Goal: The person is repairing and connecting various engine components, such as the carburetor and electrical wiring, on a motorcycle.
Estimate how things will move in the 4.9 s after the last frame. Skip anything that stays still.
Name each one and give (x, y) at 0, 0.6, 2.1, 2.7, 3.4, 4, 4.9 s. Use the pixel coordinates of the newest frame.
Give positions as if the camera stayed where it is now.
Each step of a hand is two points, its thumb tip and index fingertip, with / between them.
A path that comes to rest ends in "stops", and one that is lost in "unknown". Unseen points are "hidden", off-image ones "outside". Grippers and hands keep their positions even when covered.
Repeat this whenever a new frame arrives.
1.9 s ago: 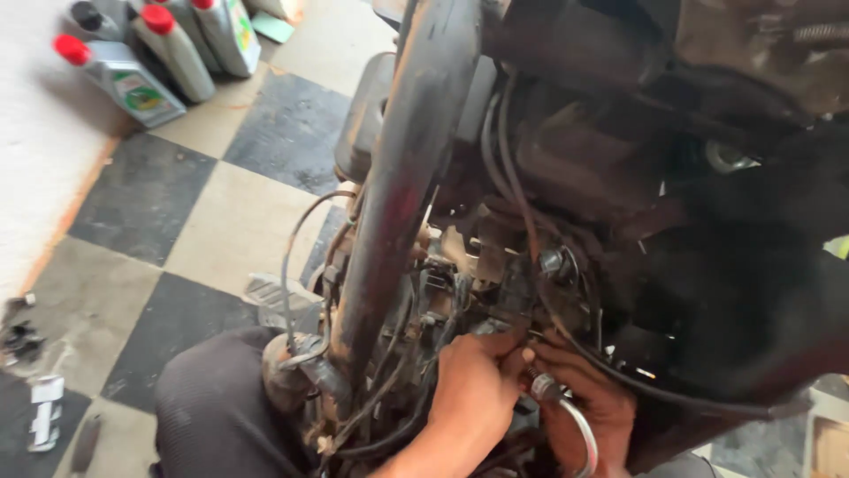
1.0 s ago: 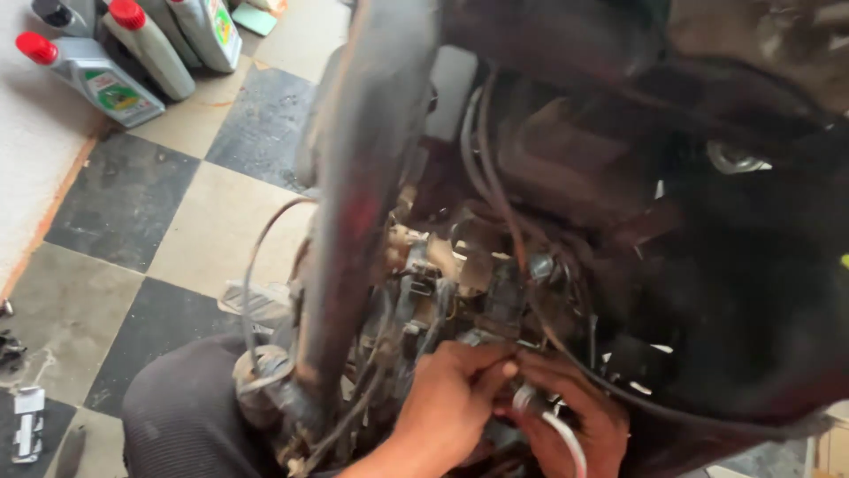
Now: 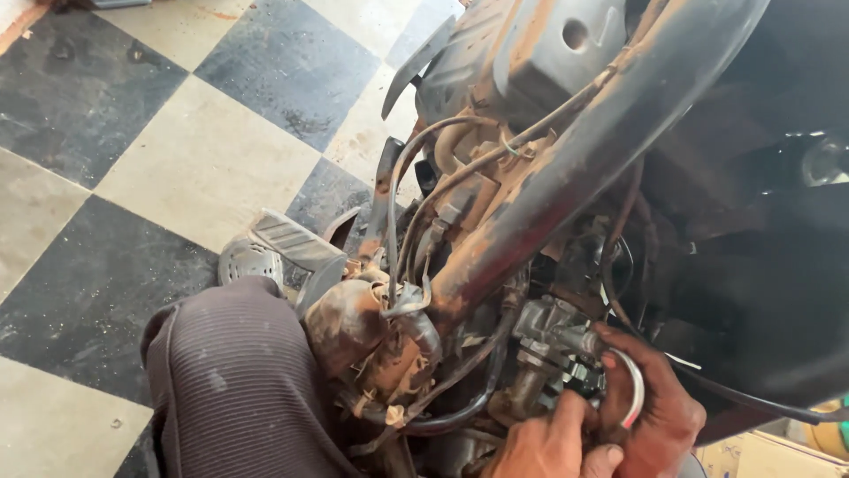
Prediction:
silver metal carburetor: (554, 345) (541, 347) (579, 323) (628, 345) (657, 349) (663, 368) (660, 370)
throttle cable with curved metal elbow: (635, 380) (620, 382) (630, 351) (647, 357) (683, 384) stops
left hand: (623, 459)/(586, 414) (635, 417)/(605, 426) (634, 374)/(626, 396) (650, 379)/(652, 406) (675, 363)/(703, 344) (676, 371)/(707, 361) (671, 367)/(709, 355)
right hand: (616, 352)/(613, 337) (586, 369)/(597, 342) (574, 338)/(604, 310) (622, 356)/(645, 322) (632, 353)/(649, 312) (632, 355)/(651, 319) (628, 347)/(645, 315)

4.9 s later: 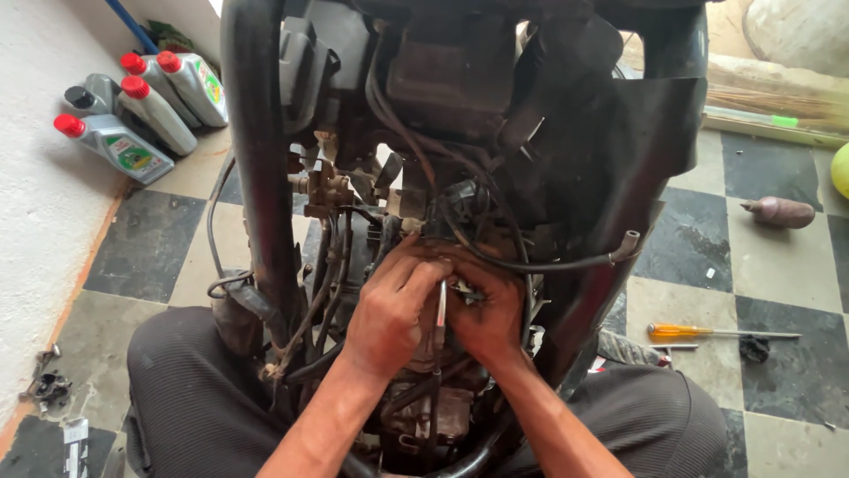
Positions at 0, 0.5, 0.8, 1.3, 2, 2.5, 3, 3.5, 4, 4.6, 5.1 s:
silver metal carburetor: (448, 289) (448, 286) (450, 285) (454, 275) (451, 271) (451, 272) (452, 272) (461, 278) (458, 281) (456, 274) (455, 270)
throttle cable with curved metal elbow: (442, 300) (440, 299) (444, 300) (448, 300) (448, 300) (456, 286) (436, 281) (452, 280) stops
left hand: (437, 284)/(446, 263) (437, 284)/(446, 267) (438, 282)/(450, 266) (438, 279)/(455, 263) (436, 280)/(455, 264) (457, 300)/(456, 305) (449, 279)/(441, 274) (455, 284)/(448, 265) stops
right hand: (443, 280)/(435, 249) (441, 280)/(447, 255) (445, 287)/(443, 249) (440, 284)/(444, 253) (448, 281)/(444, 250) (426, 284)/(450, 257) (437, 283)/(454, 265) (450, 284)/(455, 249) (450, 285)/(458, 254) (441, 280)/(451, 253) (440, 279)/(454, 255)

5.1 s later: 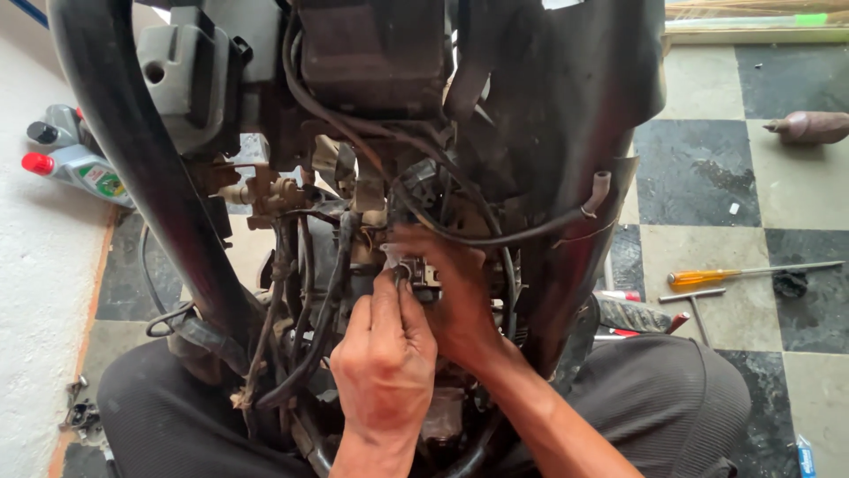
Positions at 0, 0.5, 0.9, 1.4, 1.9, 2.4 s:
silver metal carburetor: (409, 271) (405, 273) (402, 276) (403, 283) (403, 280) (388, 278)
throttle cable with curved metal elbow: (398, 279) (395, 281) (391, 282) (393, 286) (393, 285) (385, 309)
left hand: (402, 287)/(391, 267) (402, 285)/(389, 267) (401, 288)/(387, 267) (401, 291)/(384, 270) (399, 286)/(388, 275) (400, 302)/(387, 290)
right hand: (394, 284)/(403, 255) (389, 281)/(394, 256) (389, 278)/(396, 255) (390, 287)/(390, 263) (389, 281)/(397, 261) (386, 288)/(385, 258)

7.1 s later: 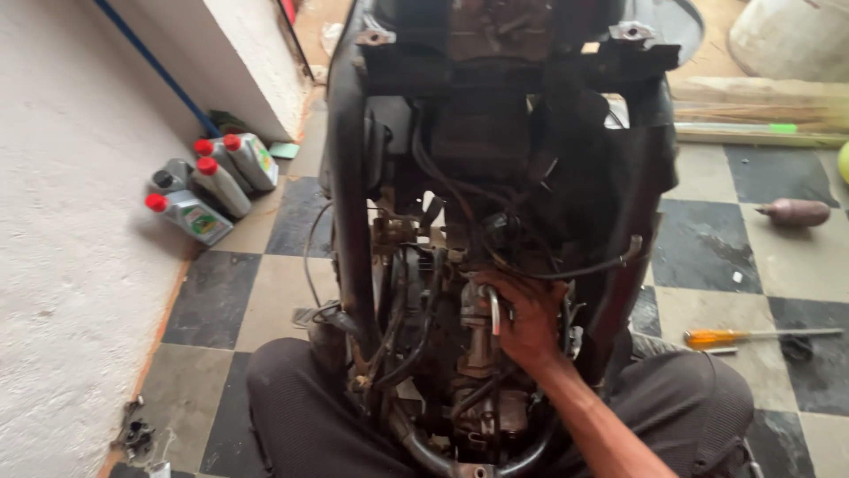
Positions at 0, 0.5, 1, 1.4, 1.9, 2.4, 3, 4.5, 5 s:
silver metal carburetor: (480, 305) (494, 287) (484, 285) (491, 286) (520, 299) (525, 289) (533, 285) stops
throttle cable with curved metal elbow: (495, 311) (501, 296) (491, 292) (493, 293) (502, 314) stops
black rubber hose: (541, 276) (541, 276) (541, 276) (541, 276) (564, 257) (584, 270) (575, 257) (581, 237) (591, 205)
right hand: (490, 298)/(482, 278) (487, 289)/(493, 269) (487, 298)/(479, 271) (488, 296)/(488, 272) (594, 288)/(604, 262) (656, 296)/(651, 279) (650, 264)/(644, 249) (607, 331)/(613, 312) (601, 334)/(612, 303)

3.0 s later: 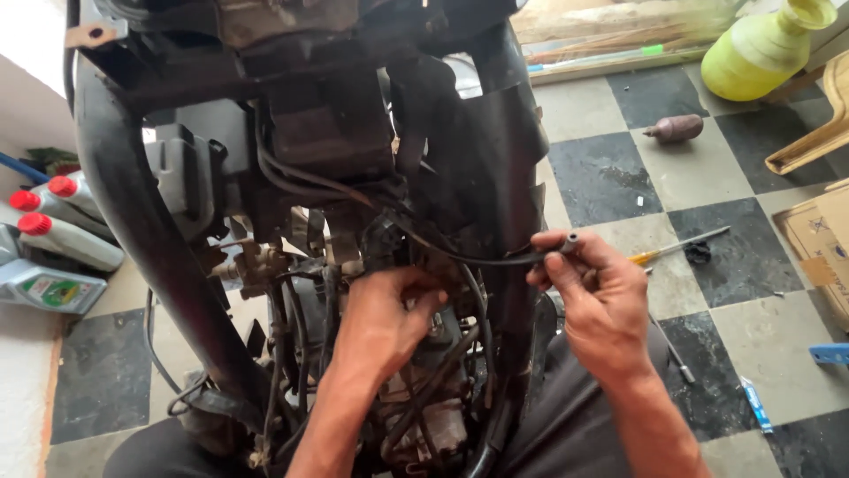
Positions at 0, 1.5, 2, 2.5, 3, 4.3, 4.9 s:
black rubber hose: (471, 260) (467, 242) (456, 216) (455, 217) (448, 231) (448, 251) (468, 262)
left hand: (435, 290)/(435, 279) (391, 202)/(406, 214) (394, 180)/(408, 191) (379, 163)/(373, 188) (408, 170)/(361, 195) (380, 227)/(381, 234) (450, 314)/(454, 300)
right hand: (550, 256)/(541, 239) (517, 350)/(517, 331) (500, 379)/(498, 352) (536, 320)/(535, 307) (537, 299)/(539, 291) (472, 367)/(464, 344) (476, 341)/(479, 321)

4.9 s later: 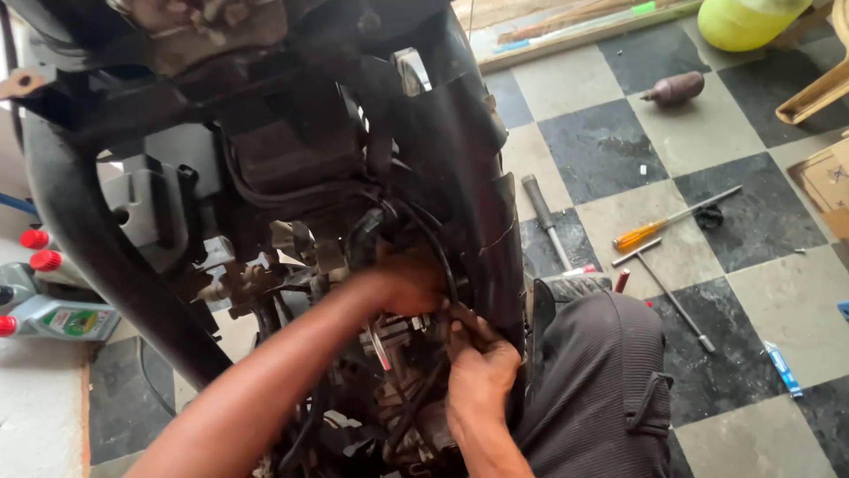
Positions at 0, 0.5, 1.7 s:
black rubber hose: (438, 250) (436, 242) (435, 228)
left hand: (431, 303)/(436, 290) (454, 297)/(438, 252) (432, 249)/(418, 239)
right hand: (454, 325)/(455, 306) (470, 371)/(471, 344) (443, 356)/(437, 338)

